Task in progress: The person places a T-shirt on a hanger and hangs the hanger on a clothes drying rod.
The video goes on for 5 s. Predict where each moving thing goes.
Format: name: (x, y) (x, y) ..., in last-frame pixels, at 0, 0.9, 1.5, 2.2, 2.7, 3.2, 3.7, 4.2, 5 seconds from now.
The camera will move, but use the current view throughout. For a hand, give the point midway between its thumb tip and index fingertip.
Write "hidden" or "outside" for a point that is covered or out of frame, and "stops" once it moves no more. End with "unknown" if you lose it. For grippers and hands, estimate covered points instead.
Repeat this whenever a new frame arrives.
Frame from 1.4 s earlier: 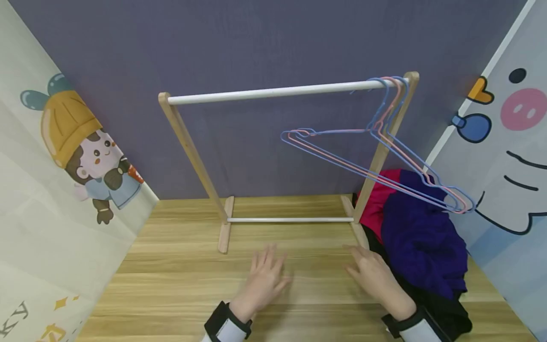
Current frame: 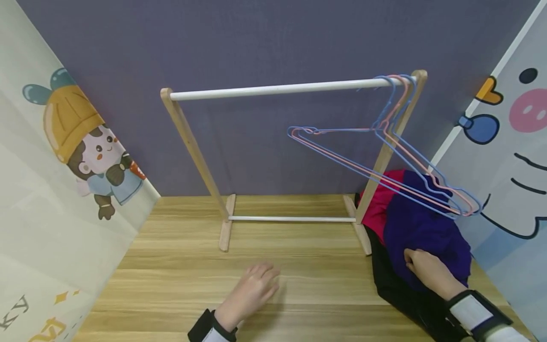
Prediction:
purple T-shirt: (426, 233) (423, 232) (402, 256) (332, 255) (326, 230) (306, 241) (301, 257) (306, 263) (310, 267)
left hand: (281, 282) (283, 288) (287, 285) (301, 260) (296, 253) (265, 251) (278, 246) (294, 254) (301, 248)
right hand: (415, 268) (406, 239) (388, 228) (348, 208) (325, 177) (343, 190) (353, 211) (342, 218) (308, 238)

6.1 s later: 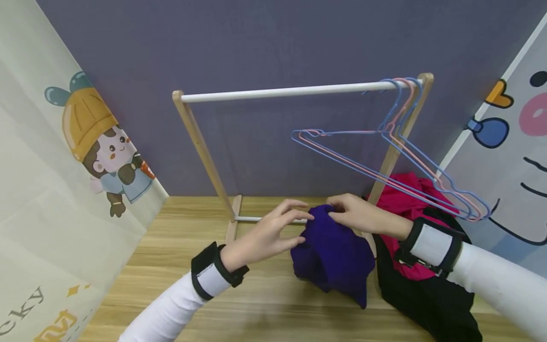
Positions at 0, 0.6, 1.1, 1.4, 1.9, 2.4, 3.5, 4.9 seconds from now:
purple T-shirt: (333, 255) (340, 239) (344, 234) (340, 233) (335, 220) (329, 210) (331, 231) (296, 270)
left hand: (310, 231) (319, 258) (315, 259) (296, 240) (268, 206) (258, 171) (270, 184) (277, 223)
right hand: (330, 219) (353, 185) (366, 170) (384, 169) (409, 179) (418, 181) (424, 213) (434, 175)

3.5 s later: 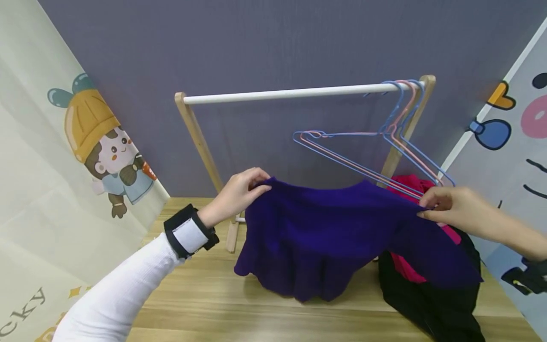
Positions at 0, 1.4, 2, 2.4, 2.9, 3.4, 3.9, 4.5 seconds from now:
purple T-shirt: (333, 233) (298, 272) (296, 274) stops
blue wire hanger: (384, 135) (384, 135) (383, 135) (381, 136) (382, 135) (386, 176) (399, 205) (399, 206)
left hand: (272, 185) (279, 225) (276, 230) (274, 233) (271, 229) (266, 229) (265, 229) (267, 235)
right hand: (426, 215) (436, 177) (420, 164) (416, 158) (419, 161) (438, 195) (446, 218) (447, 218)

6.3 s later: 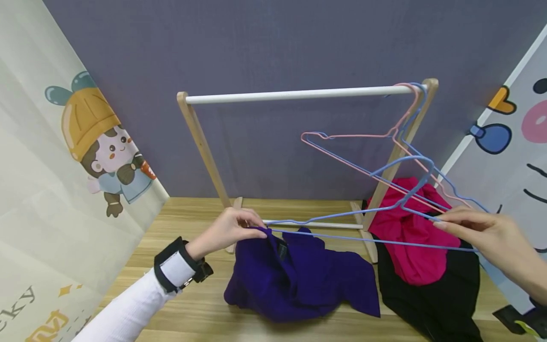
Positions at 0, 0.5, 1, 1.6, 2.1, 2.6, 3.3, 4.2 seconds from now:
blue wire hanger: (399, 208) (399, 212) (400, 210) (394, 209) (364, 215) (353, 214) (321, 215) (301, 218)
left hand: (267, 235) (265, 230) (267, 231) (269, 230) (285, 235) (286, 231) (295, 224) (300, 220)
right hand: (444, 223) (446, 223) (447, 221) (437, 222) (407, 229) (394, 229) (362, 229) (339, 230)

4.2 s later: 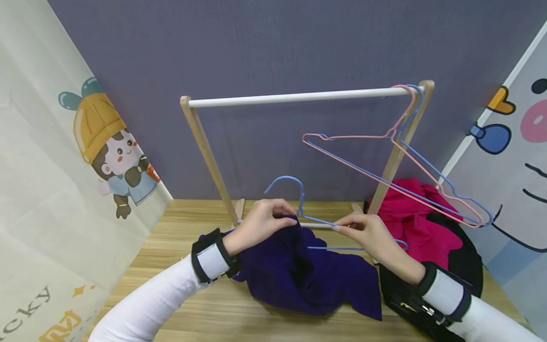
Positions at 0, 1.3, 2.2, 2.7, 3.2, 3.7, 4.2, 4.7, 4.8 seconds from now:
blue wire hanger: (301, 218) (290, 208) (281, 212) (273, 212) (263, 213) (269, 214) (281, 219) (286, 222) (287, 222)
left hand: (299, 220) (290, 211) (279, 214) (272, 215) (262, 217) (268, 218) (280, 221) (285, 223) (286, 224)
right hand: (338, 229) (311, 260) (339, 274) (364, 256) (377, 252) (378, 236) (364, 229) (348, 233) (345, 233)

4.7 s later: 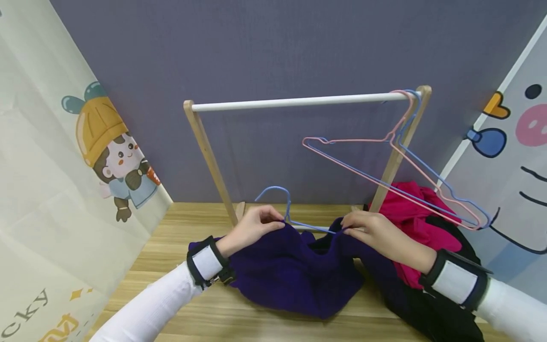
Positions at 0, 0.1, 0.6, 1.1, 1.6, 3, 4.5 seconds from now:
purple T-shirt: (301, 271) (301, 271) (298, 272) (298, 272) (298, 273) (289, 266) (245, 242)
blue wire hanger: (288, 223) (289, 223) (292, 226) (291, 226) (294, 228) (273, 203) (213, 125)
left hand: (287, 224) (288, 225) (290, 228) (290, 227) (282, 233) (265, 197) (216, 222)
right hand: (349, 234) (346, 234) (341, 234) (345, 254) (355, 259) (320, 285) (222, 196)

